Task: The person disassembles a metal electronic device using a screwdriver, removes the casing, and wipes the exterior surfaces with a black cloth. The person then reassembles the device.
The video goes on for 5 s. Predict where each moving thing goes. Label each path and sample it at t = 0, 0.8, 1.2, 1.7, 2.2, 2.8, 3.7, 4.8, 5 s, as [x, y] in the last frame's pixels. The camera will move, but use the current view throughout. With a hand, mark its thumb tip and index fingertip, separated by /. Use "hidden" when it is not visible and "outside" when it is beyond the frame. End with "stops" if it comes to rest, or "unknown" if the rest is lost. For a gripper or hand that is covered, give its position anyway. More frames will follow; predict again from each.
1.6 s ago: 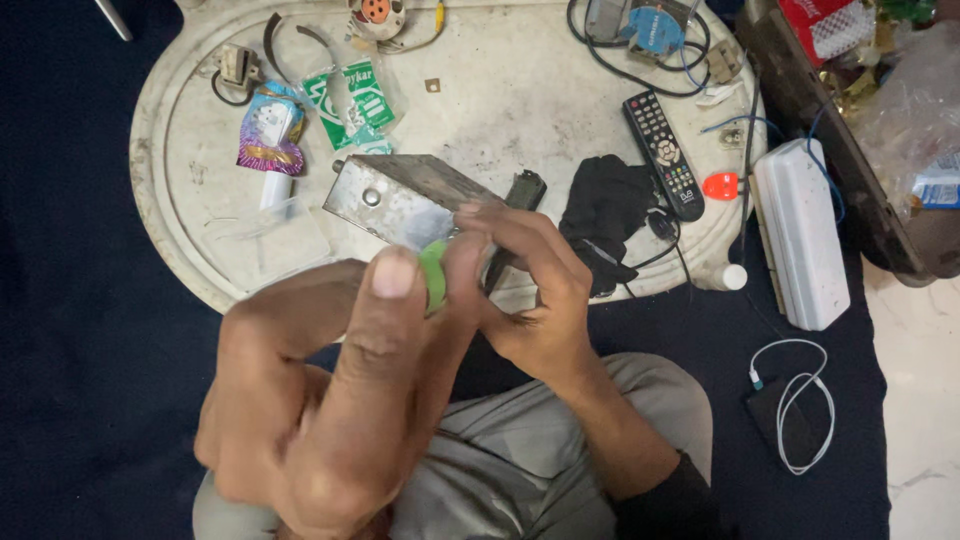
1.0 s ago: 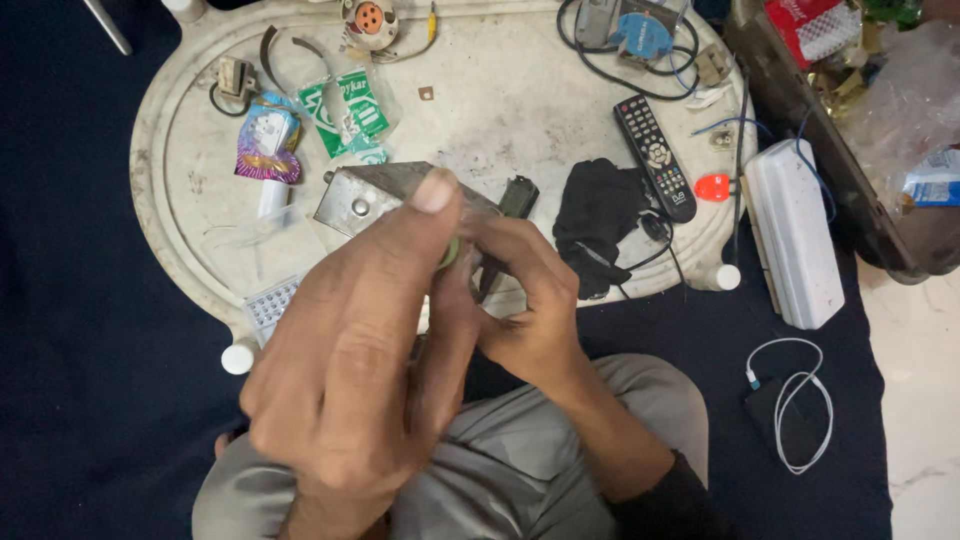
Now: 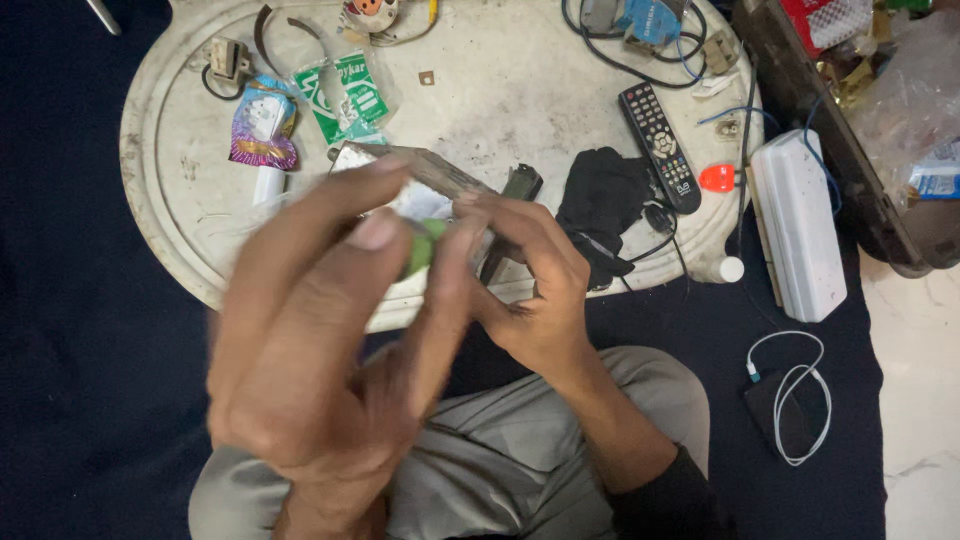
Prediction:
green-handled screwdriver: [422, 245] [442, 227] [446, 243] [450, 260] [455, 236] [461, 208] [457, 226] [330, 148] [358, 168]
vented metal device cover: [417, 198] [373, 178] [397, 186] [383, 183] [374, 180] [375, 173] [369, 174] [450, 224] [457, 226]
device chassis with circuit boards: [435, 168] [394, 150] [424, 161] [415, 160] [406, 156] [400, 151] hidden [465, 188] [471, 191]
left hand: [468, 245]/[391, 211] [466, 238]/[413, 189] [497, 269]/[454, 228] [484, 241]/[428, 188] [487, 242]/[446, 167] [460, 218]/[417, 176] [464, 241]/[431, 165] [394, 187]/[298, 120] [421, 198]/[338, 144]
right hand: [452, 261]/[472, 204] [455, 265]/[479, 200] [450, 268]/[484, 202] [451, 271]/[480, 200] [457, 265]/[487, 198] [453, 263]/[479, 194] [463, 262]/[489, 195] [481, 276]/[489, 202] [483, 277]/[490, 206]

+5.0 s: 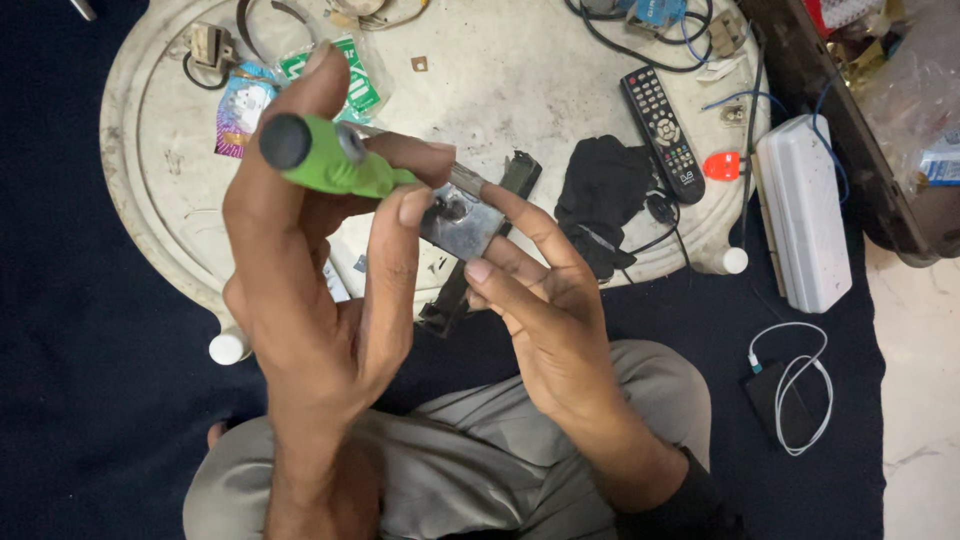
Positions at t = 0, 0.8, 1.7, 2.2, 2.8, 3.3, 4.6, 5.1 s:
green-handled screwdriver: [339, 162] [342, 167] [402, 221] [428, 239] [408, 237] [404, 239] [391, 225] [404, 327]
vented metal device cover: [450, 216] [457, 217] [375, 166] [379, 174] [378, 183] [379, 182] [376, 176] [437, 213]
device chassis with circuit boards: [465, 179] [457, 174] [419, 153] [423, 158] [418, 163] stops
left hand: [411, 193]/[315, 136] [423, 195]/[310, 150] [481, 206]/[386, 176] [494, 216]/[414, 208] [481, 220]/[399, 225] [481, 208]/[389, 224] [478, 217]/[397, 217] [483, 231]/[408, 170]

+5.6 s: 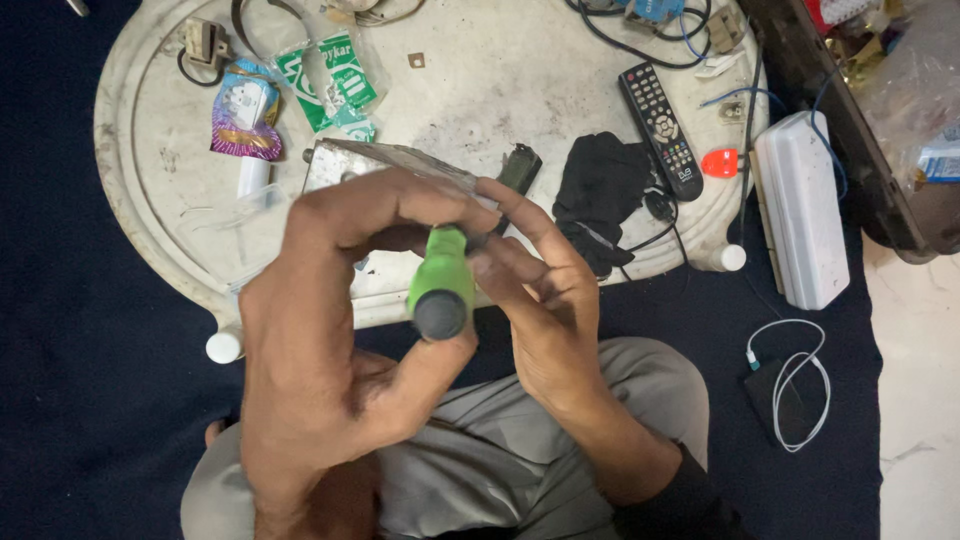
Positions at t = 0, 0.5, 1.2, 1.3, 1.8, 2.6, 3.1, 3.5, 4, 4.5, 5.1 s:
green-handled screwdriver: [441, 282] [401, 244] [355, 215] [384, 235] [376, 289] [410, 261] [395, 238] [393, 226] [398, 252] [440, 241] [400, 284]
vented metal device cover: [357, 166] [359, 173] [419, 184] [433, 190] [439, 201] [370, 170] [354, 164] [348, 163] [353, 162] [335, 170] [350, 160]
device chassis with circuit boards: [413, 160] [404, 160] [444, 169] [442, 169] [430, 166] [410, 162] [392, 154] [383, 152] [406, 162] [379, 154] [391, 150]
left hand: [482, 274]/[429, 192] [429, 258]/[436, 193] [484, 203]/[388, 169] [474, 223]/[400, 161] [479, 230]/[413, 183] [488, 253]/[422, 202] [475, 228]/[426, 182] [480, 222]/[419, 176] [497, 216]/[403, 187] [468, 257]/[437, 195] [467, 267]/[455, 203]
right hand: [481, 269]/[488, 194] [473, 263]/[481, 188] [482, 261]/[493, 185] [480, 260]/[491, 185] [478, 262]/[489, 188] [478, 263]/[490, 186] [477, 261]/[489, 185] [478, 263]/[490, 186] [481, 261]/[491, 187] [479, 263]/[492, 191] [482, 250]/[492, 179]

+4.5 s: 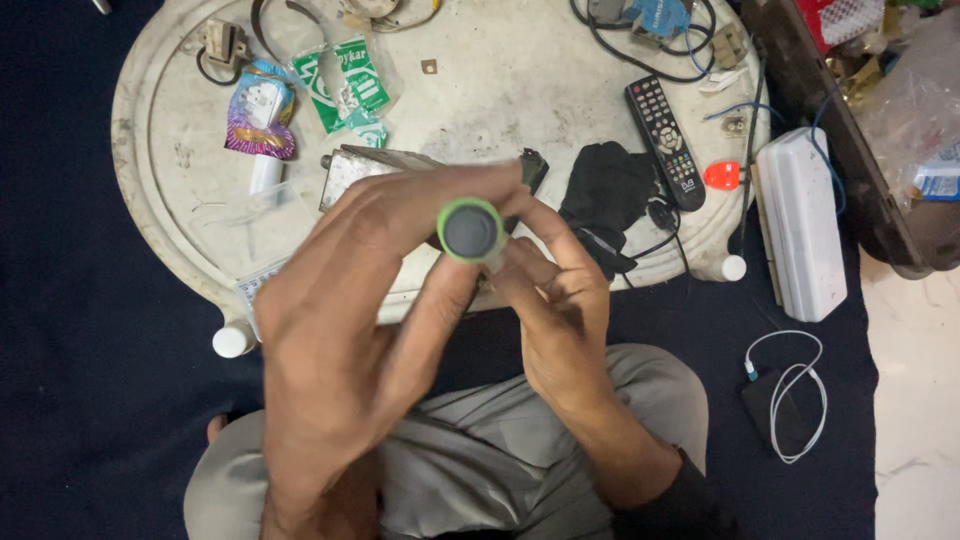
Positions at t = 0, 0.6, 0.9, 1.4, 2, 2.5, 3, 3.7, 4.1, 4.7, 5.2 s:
green-handled screwdriver: [471, 231] [433, 268] [418, 265] [418, 268] [425, 283] [475, 257] [454, 242] [285, 328] [450, 223] [471, 207] [472, 200]
vented metal device cover: [360, 172] [374, 163] [380, 166] [379, 165] [380, 169] [380, 159] [378, 160] [430, 192] [412, 170] [427, 154] [429, 147]
device chassis with circuit boards: [402, 159] [413, 155] [422, 159] [423, 160] [418, 157] [418, 155] [416, 153] [439, 158] [430, 152] hidden hidden
left hand: [495, 248]/[472, 186] [496, 256]/[490, 193] [476, 247]/[471, 190] [474, 256]/[462, 204] [482, 273]/[468, 219] [534, 230]/[470, 206] [511, 231]/[468, 195] [397, 183]/[362, 135] [458, 250]/[466, 189] [497, 209]/[478, 179] [511, 185]/[480, 172]
right hand: [494, 266]/[508, 198] [497, 253]/[508, 187] [494, 256]/[504, 184] [496, 256]/[506, 184] [498, 256]/[507, 188] [495, 263]/[504, 189] [494, 257]/[504, 186] [493, 250]/[505, 174] [494, 244]/[504, 171] [509, 236]/[525, 161] [510, 238]/[533, 163]

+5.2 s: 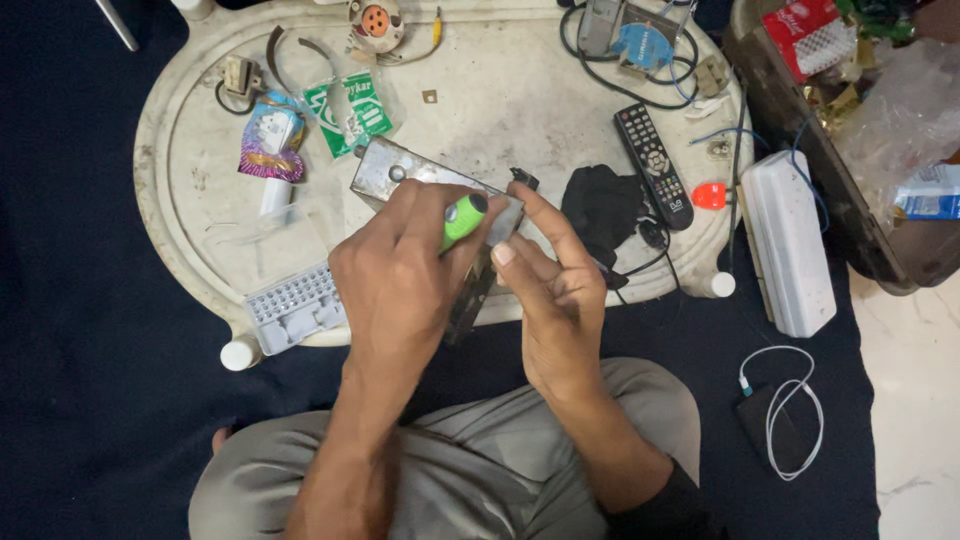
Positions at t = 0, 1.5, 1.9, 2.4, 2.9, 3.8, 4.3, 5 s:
green-handled screwdriver: [461, 220] [366, 289] [403, 280] [376, 262] [369, 246] stops
vented metal device cover: [423, 175] [441, 187] [440, 188] [436, 196] [434, 194] [417, 204] [383, 197] [309, 240]
device chassis with circuit boards: hidden hidden hidden hidden hidden [443, 181] [492, 161] [553, 140]
black plastic front panel: [470, 297] [470, 297] [470, 297] [470, 297] [470, 297] [470, 297] [470, 297] [433, 260]
left hand: [496, 206]/[467, 195] [437, 251]/[427, 237] [430, 281]/[412, 272] [399, 263]/[376, 261] [455, 256]/[351, 206] [487, 266]/[363, 206] [474, 258]/[326, 208] [374, 267]/[175, 298]
right hand: [498, 257]/[519, 189] [513, 236]/[534, 173] [514, 232]/[541, 171] [501, 245]/[531, 182] [523, 242]/[527, 179] [525, 233]/[524, 207] [566, 197]/[581, 218] [632, 201]/[646, 189]

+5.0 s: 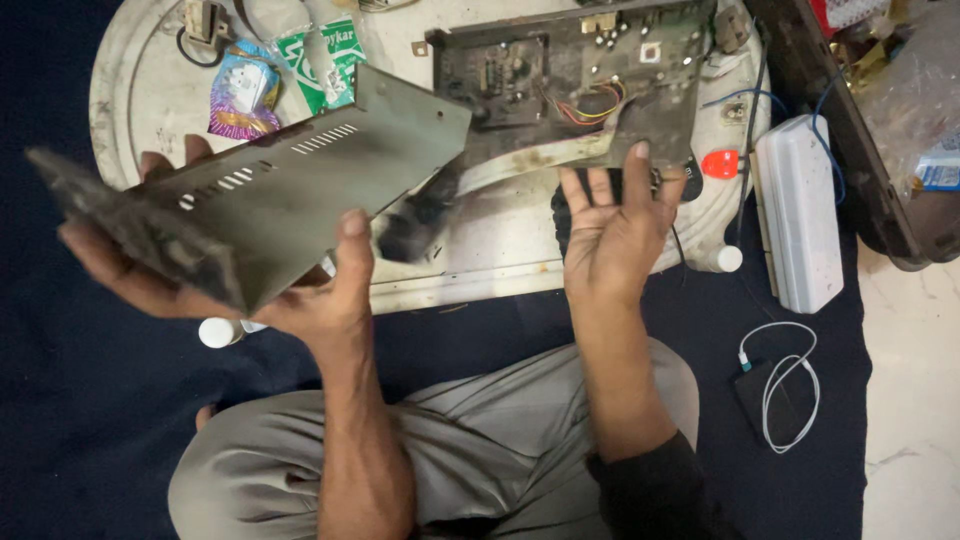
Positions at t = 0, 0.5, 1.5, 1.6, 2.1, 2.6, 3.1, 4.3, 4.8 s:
vented metal device cover: [270, 195] [306, 177] [408, 188] [403, 180] [405, 154] [441, 148] [446, 147] [468, 152] [491, 107]
device chassis with circuit boards: [570, 87] [517, 107] [520, 136] stops
black plastic front panel: [417, 218] [451, 232] hidden hidden [420, 269] [420, 269] [420, 269] hidden hidden
black cloth: [578, 202] [578, 202] [578, 202] [578, 202] [578, 202] [578, 202] [578, 202] [652, 148] [479, 181]
left hand: [350, 225]/[107, 266] [273, 200]/[201, 164] [335, 165]/[366, 141] [327, 168]/[355, 140] [335, 162]/[352, 130] [439, 180]/[347, 112] [353, 165]/[377, 119] [419, 186]/[411, 145] [419, 188]/[417, 143]
right hand: [643, 155]/[659, 141] [585, 162]/[592, 150] [564, 192]/[558, 185] [569, 192]/[581, 181] [514, 195]/[522, 171] [510, 213]/[539, 175] [520, 203]/[545, 172] [678, 190]/[693, 160] [484, 237]/[465, 193]

